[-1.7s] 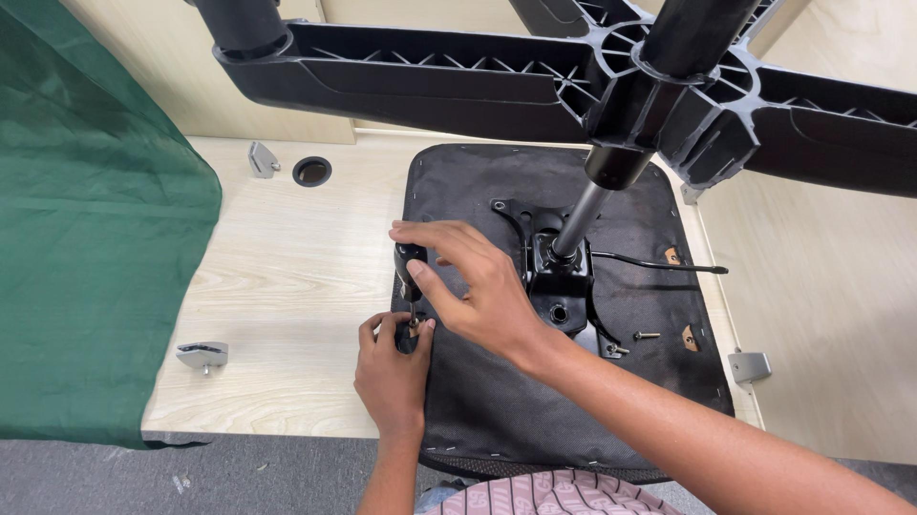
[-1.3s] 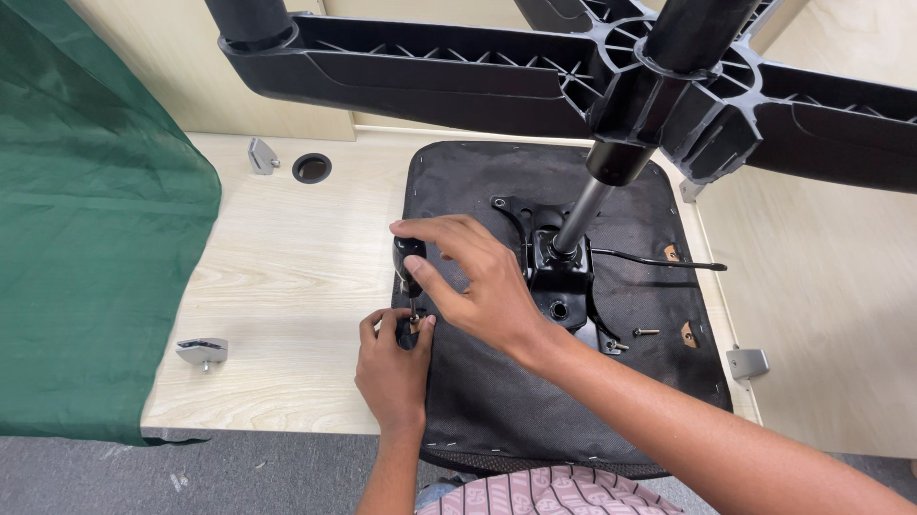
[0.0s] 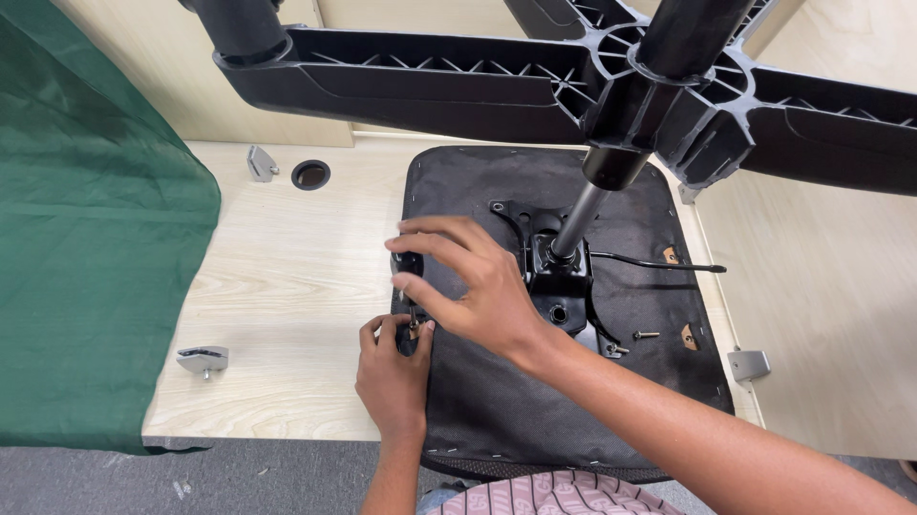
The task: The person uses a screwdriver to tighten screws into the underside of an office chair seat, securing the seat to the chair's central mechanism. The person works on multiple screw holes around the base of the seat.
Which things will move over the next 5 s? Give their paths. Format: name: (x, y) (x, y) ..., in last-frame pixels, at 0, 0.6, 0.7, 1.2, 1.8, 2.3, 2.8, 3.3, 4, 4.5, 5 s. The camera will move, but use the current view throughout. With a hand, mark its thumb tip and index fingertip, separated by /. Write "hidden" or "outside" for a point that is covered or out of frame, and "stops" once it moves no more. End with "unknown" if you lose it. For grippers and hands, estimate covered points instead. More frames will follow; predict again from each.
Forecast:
right hand: (401, 282)/(396, 251) (402, 281)/(400, 253) (404, 277)/(393, 237) (410, 270)/(402, 228) (401, 279)/(402, 254) (398, 274)/(395, 246) (409, 268)/(395, 225) (404, 275)/(398, 250) (406, 266)/(402, 237) (401, 276)/(396, 245) (402, 282)/(400, 253)

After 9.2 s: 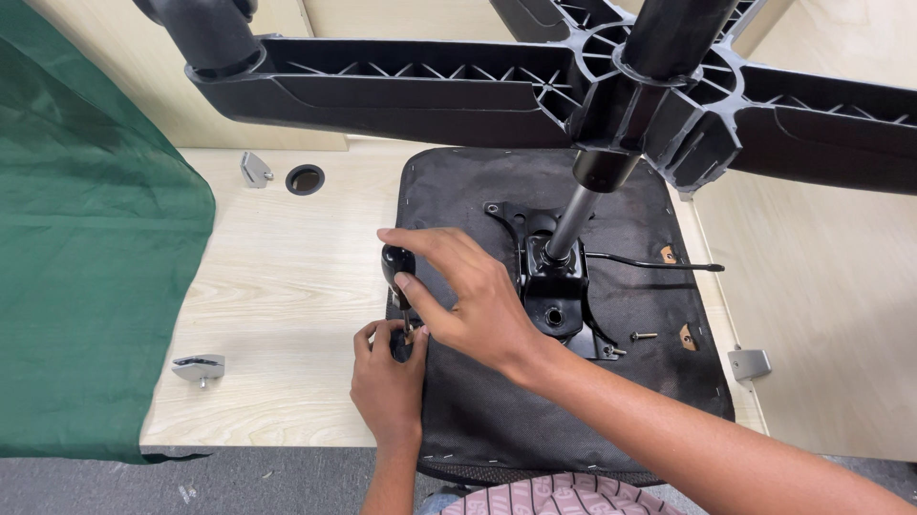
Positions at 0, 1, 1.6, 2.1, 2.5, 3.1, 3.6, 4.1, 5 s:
black-handled screwdriver: (400, 278) (403, 281) (398, 278) (403, 280) (399, 280) (405, 279) (411, 279) (461, 243) (464, 270)
metal screw: (407, 329) (408, 329) (409, 328) (409, 329) (410, 328) (409, 325) (409, 323) (469, 333) hidden
left hand: (424, 330)/(399, 333) (424, 329)/(400, 331) (424, 331)/(399, 332) (424, 331)/(400, 332) (424, 331)/(400, 332) (425, 328)/(400, 329) (415, 326)/(399, 319) (468, 339)/(461, 328) (461, 380)/(455, 364)
right hand: (400, 282)/(387, 239) (391, 294)/(390, 260) (398, 285)/(381, 238) (394, 286)/(381, 249) (399, 284)/(381, 249) (392, 290)/(391, 260) (414, 280)/(393, 251) (454, 223)/(452, 189) (466, 252)/(464, 224)

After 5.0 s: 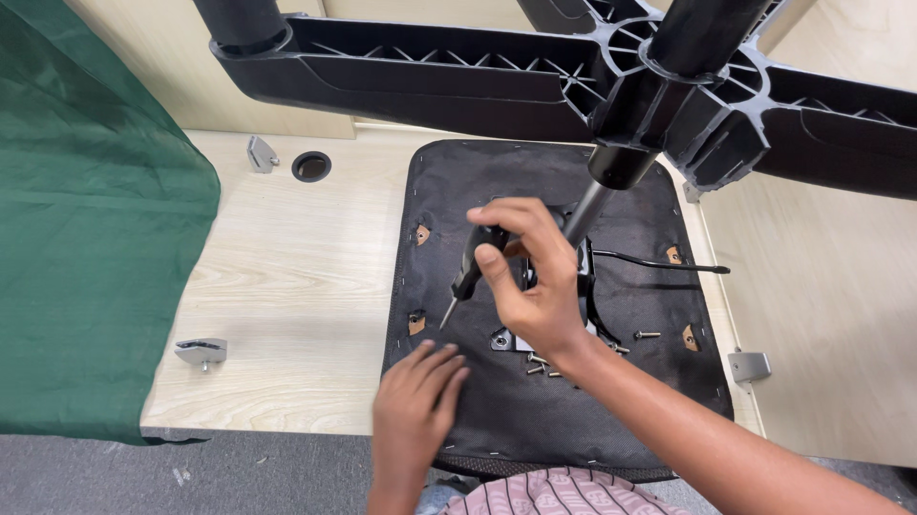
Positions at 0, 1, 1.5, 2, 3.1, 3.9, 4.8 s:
black-handled screwdriver: (474, 263) (414, 333) (414, 334) (419, 337) (411, 377) (430, 366) (432, 357)
left hand: (463, 374)/(457, 359) (410, 310)/(390, 277) (410, 304)/(392, 281) (412, 306)/(391, 282) (417, 300)/(396, 278) (418, 306)/(425, 276) (475, 337)/(478, 285)
right hand: (477, 245)/(477, 217) (409, 336)/(408, 289) (405, 336)/(403, 292) (410, 339)/(407, 294) (405, 415)/(395, 359) (413, 390)/(426, 327) (419, 381)/(434, 320)

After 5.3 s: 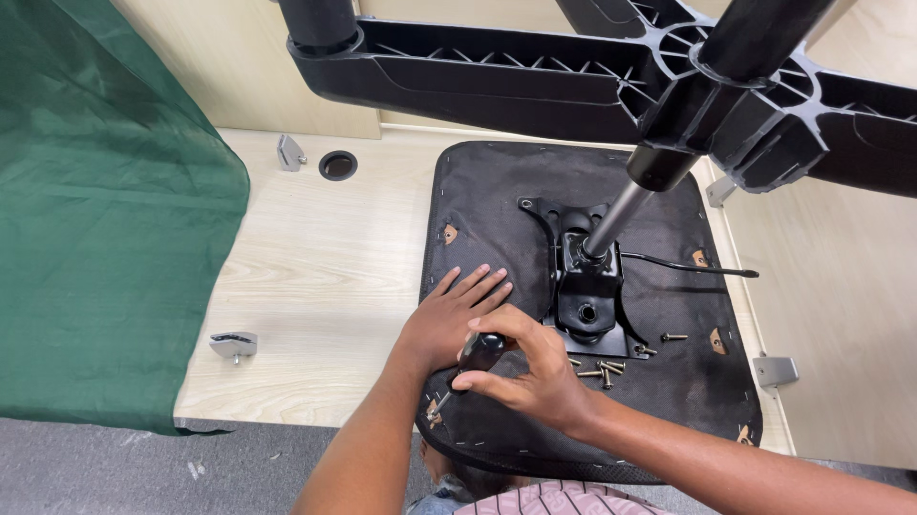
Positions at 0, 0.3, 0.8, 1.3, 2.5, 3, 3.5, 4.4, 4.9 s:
black-handled screwdriver: (474, 360) (471, 365) (472, 386) (455, 407) (450, 378) (452, 359) (451, 356) (451, 379) (450, 384)
right hand: (460, 385)/(477, 325) (457, 391)/(470, 332) (459, 413)/(456, 366) (430, 443)/(439, 385) (449, 398)/(424, 361) (458, 367)/(439, 331) (461, 363)/(437, 324) (440, 412)/(430, 375) (450, 412)/(451, 378)

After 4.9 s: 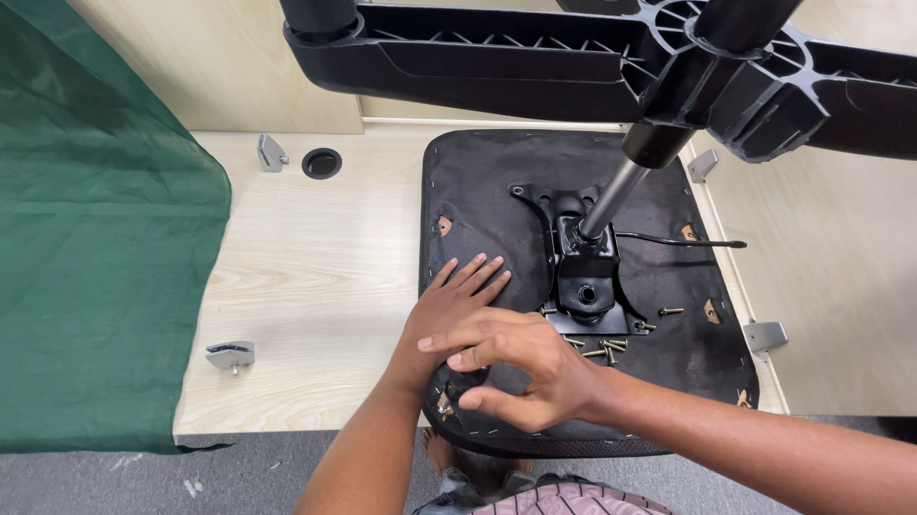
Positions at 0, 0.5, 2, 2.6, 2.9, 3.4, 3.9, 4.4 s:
black-handled screwdriver: (464, 375) (466, 371) (446, 366) (451, 361) (458, 360) (451, 381) (453, 385) (445, 383)
metal screw: (444, 405) (438, 394) (425, 399) (430, 402) stops
right hand: (466, 404)/(465, 368) (470, 388)/(461, 356) (470, 374)/(456, 353) (472, 368)/(460, 347) (461, 370)/(455, 327) (462, 391)/(448, 366) (458, 410)/(451, 381) (461, 400)/(445, 371)

